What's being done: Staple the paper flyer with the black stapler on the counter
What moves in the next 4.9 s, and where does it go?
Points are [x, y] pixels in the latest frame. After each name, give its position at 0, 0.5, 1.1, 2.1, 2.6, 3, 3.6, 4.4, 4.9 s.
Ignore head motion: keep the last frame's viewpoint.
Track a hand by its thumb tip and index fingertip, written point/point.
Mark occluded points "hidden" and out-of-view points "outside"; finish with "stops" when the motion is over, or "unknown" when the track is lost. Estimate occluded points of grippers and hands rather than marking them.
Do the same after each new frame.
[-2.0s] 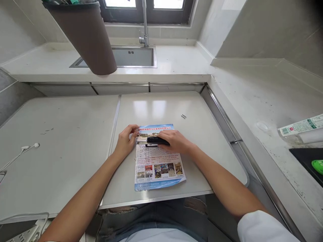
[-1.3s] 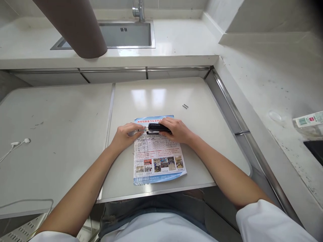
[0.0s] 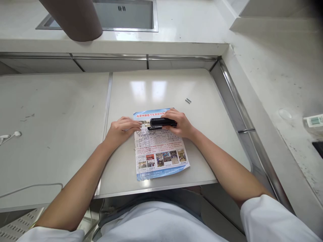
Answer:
black stapler: [163, 124] [155, 137] [182, 106] [169, 125] [167, 126] [163, 126] [180, 116] [161, 121] [185, 121]
printed paper flyer: [160, 144] [160, 144] [152, 134] [150, 134] [150, 133] [150, 134] [150, 134] [158, 140] [185, 139]
left hand: [141, 128]/[141, 128] [149, 139]/[147, 132] [143, 132]/[146, 120] [149, 142]/[161, 133] [149, 142]/[160, 133] [149, 142]/[160, 134] [148, 142]/[159, 136] [130, 122]/[131, 118] [132, 124]/[131, 115]
right hand: [162, 127]/[159, 121] [155, 141]/[151, 135] [180, 107]/[180, 103] [167, 126]/[156, 123] [168, 127]/[157, 125] [168, 128]/[159, 126] [185, 119]/[183, 117] [165, 125]/[163, 122] [189, 126]/[189, 121]

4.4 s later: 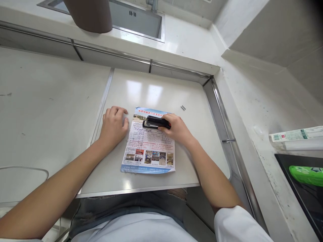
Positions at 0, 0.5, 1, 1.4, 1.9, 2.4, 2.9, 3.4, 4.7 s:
black stapler: [157, 123] [180, 125] [180, 125] [180, 125] [180, 126] [178, 127] [165, 128] [141, 125] [139, 126]
printed paper flyer: [151, 141] [177, 143] [177, 142] [177, 142] [175, 142] [172, 143] [157, 145] [138, 145] [137, 145]
left hand: [127, 119]/[129, 115] [129, 121]/[129, 112] [129, 119]/[129, 112] [128, 119]/[128, 113] [128, 120]/[128, 113] [128, 120]/[128, 113] [123, 115]/[126, 112] [119, 113]/[124, 109] [122, 115]/[124, 111]
right hand: [161, 127]/[160, 123] [183, 130]/[184, 126] [192, 109]/[196, 115] [190, 110]/[194, 115] [181, 111]/[179, 108] [180, 112]/[173, 106] [168, 116]/[159, 109] [138, 113]/[130, 104] [181, 111]/[179, 110]

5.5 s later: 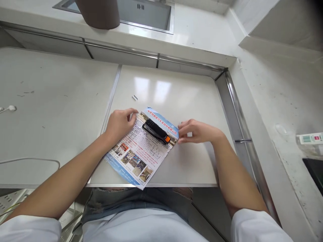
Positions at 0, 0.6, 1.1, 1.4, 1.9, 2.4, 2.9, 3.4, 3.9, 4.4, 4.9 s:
black stapler: [156, 132] [170, 121] [176, 108] [170, 114] [158, 124] [162, 123] [166, 123] [168, 123] [168, 123] [169, 123] [169, 120]
printed paper flyer: [142, 147] [143, 153] [145, 144] [152, 143] [155, 143] [162, 142] [164, 137] stops
left hand: [136, 115]/[138, 114] [145, 130]/[156, 128] [150, 142]/[164, 144] [152, 147]/[165, 150] [155, 146]/[156, 148] [151, 129]/[147, 131] [150, 128]/[154, 122] [153, 125]/[154, 122] [155, 127]/[157, 122] [155, 127]/[157, 122] [155, 120]/[153, 113]
right hand: [171, 141]/[168, 128] [171, 125]/[167, 115] [179, 112]/[178, 100] [172, 117]/[168, 106] [161, 128]/[152, 118] [166, 127]/[160, 118] [168, 126]/[163, 118] [182, 121]/[179, 119] [179, 122]/[177, 120] [177, 119]/[175, 117] [169, 125]/[165, 117]

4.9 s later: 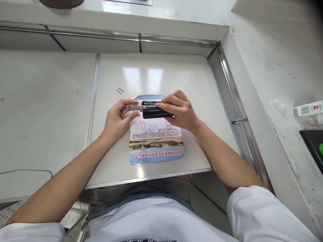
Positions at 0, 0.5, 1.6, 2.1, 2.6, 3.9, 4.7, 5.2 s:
black stapler: [156, 110] [156, 103] [157, 109] [157, 109] [157, 109] [157, 109] [165, 104] [156, 119]
strip of staples: [120, 91] [120, 91] [120, 91] [120, 91] [120, 91] [139, 106] [141, 107] hidden
strip of staples: hidden hidden [140, 124] [190, 82] [186, 87] stops
left hand: [140, 112]/[139, 105] [136, 109]/[136, 105] [145, 130]/[135, 127] [127, 105]/[127, 113] [126, 110]/[125, 108] [135, 106]/[139, 104] [134, 108]/[139, 108] [145, 118]/[141, 114]
right hand: [158, 115]/[153, 107] [160, 110]/[153, 105] [145, 137]/[139, 134] [189, 84]/[188, 83] [186, 86]/[188, 86] [156, 111]/[154, 105] [161, 107]/[160, 100] [154, 121]/[151, 115]

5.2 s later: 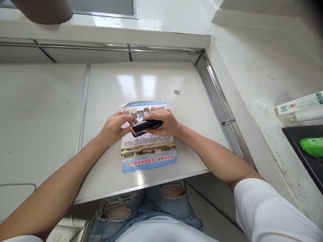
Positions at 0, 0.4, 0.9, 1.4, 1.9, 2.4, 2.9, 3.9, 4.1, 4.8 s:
black stapler: [147, 126] [164, 102] [169, 113] [165, 117] [163, 127] [163, 117] [163, 128] [157, 118] stops
printed paper flyer: [147, 136] [144, 133] [133, 128] [127, 125] [124, 127] [123, 125] [124, 124] [125, 126] [124, 125] [128, 128]
left hand: [136, 125]/[132, 121] [137, 126]/[139, 113] [138, 129]/[142, 116] [132, 122]/[133, 111] [131, 120]/[130, 110] [141, 138]/[144, 119] [142, 137]/[145, 117] [141, 139]/[148, 125] [139, 136]/[148, 127] [139, 137]/[147, 129]
right hand: [145, 128]/[142, 122] [160, 108]/[163, 100] [166, 117]/[165, 109] [164, 122]/[159, 114] [162, 132]/[154, 126] [161, 123]/[156, 115] [164, 133]/[155, 126] [153, 122]/[148, 116] [152, 120]/[148, 113] [153, 120]/[145, 112]

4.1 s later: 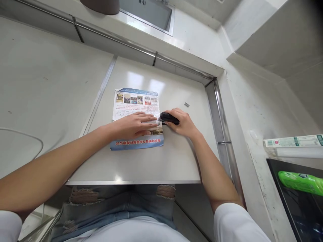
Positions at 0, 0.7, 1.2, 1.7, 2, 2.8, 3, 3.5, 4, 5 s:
black stapler: [169, 119] [170, 119] [167, 120] [167, 120] [166, 120] [161, 121] [163, 121] [176, 114] [171, 107] [188, 129]
printed paper flyer: [137, 120] [139, 123] [139, 123] [139, 123] [140, 122] [140, 122] [139, 123] [139, 124] [139, 124] [173, 131]
left hand: [149, 133]/[159, 128] [148, 134]/[157, 129] [149, 133]/[159, 127] [149, 133]/[159, 126] [149, 133]/[159, 127] [148, 133]/[157, 129] [147, 132]/[158, 128] [149, 132]/[158, 126] [148, 119]/[149, 119] [133, 99]/[132, 106]
right hand: [165, 122]/[162, 115] [167, 122]/[162, 113] [166, 121]/[160, 115] [165, 121]/[158, 116] [165, 122]/[158, 117] [165, 123]/[159, 121] [165, 122]/[159, 120] [177, 117]/[178, 114] [170, 110]/[173, 110] [186, 136]/[190, 131]

